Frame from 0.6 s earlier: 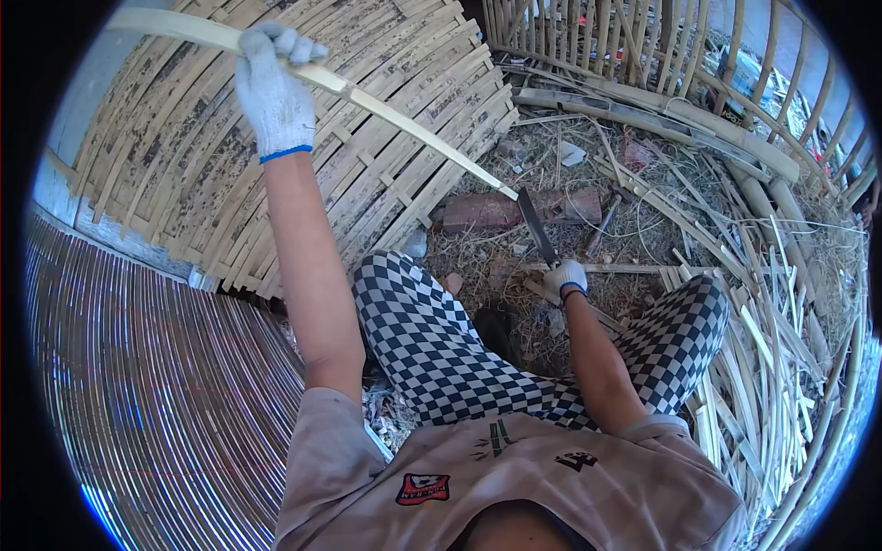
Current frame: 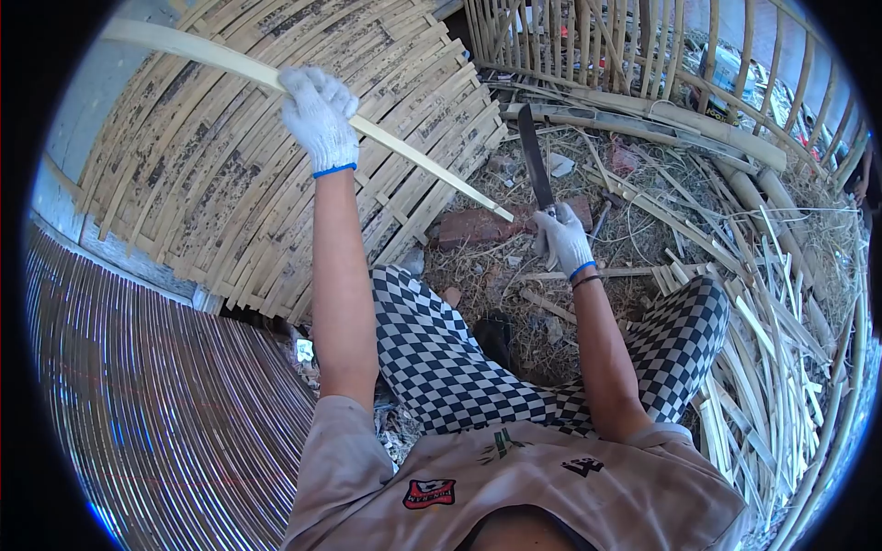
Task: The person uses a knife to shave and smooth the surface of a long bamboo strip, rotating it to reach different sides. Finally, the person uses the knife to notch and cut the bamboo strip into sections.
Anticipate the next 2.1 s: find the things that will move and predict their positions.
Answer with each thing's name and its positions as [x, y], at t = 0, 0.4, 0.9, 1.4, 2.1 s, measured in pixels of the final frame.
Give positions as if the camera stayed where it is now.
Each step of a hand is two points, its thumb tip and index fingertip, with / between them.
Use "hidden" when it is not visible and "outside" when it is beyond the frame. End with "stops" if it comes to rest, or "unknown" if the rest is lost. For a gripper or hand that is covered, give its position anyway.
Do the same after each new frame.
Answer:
long pale bamboo strip: [314, 99] [313, 132] [333, 170] [326, 184] [331, 187]
long dark-bladed knife: [536, 168] [497, 169] [421, 174] [452, 193] [416, 181]
left hand: [289, 65]/[316, 88] [279, 99]/[305, 132] [287, 151]/[333, 177] [278, 164]/[319, 191] [270, 172]/[315, 197]
right hand: [537, 215]/[542, 217] [494, 227]/[499, 213] [458, 243]/[464, 229] [465, 249]/[471, 235] [459, 250]/[463, 234]

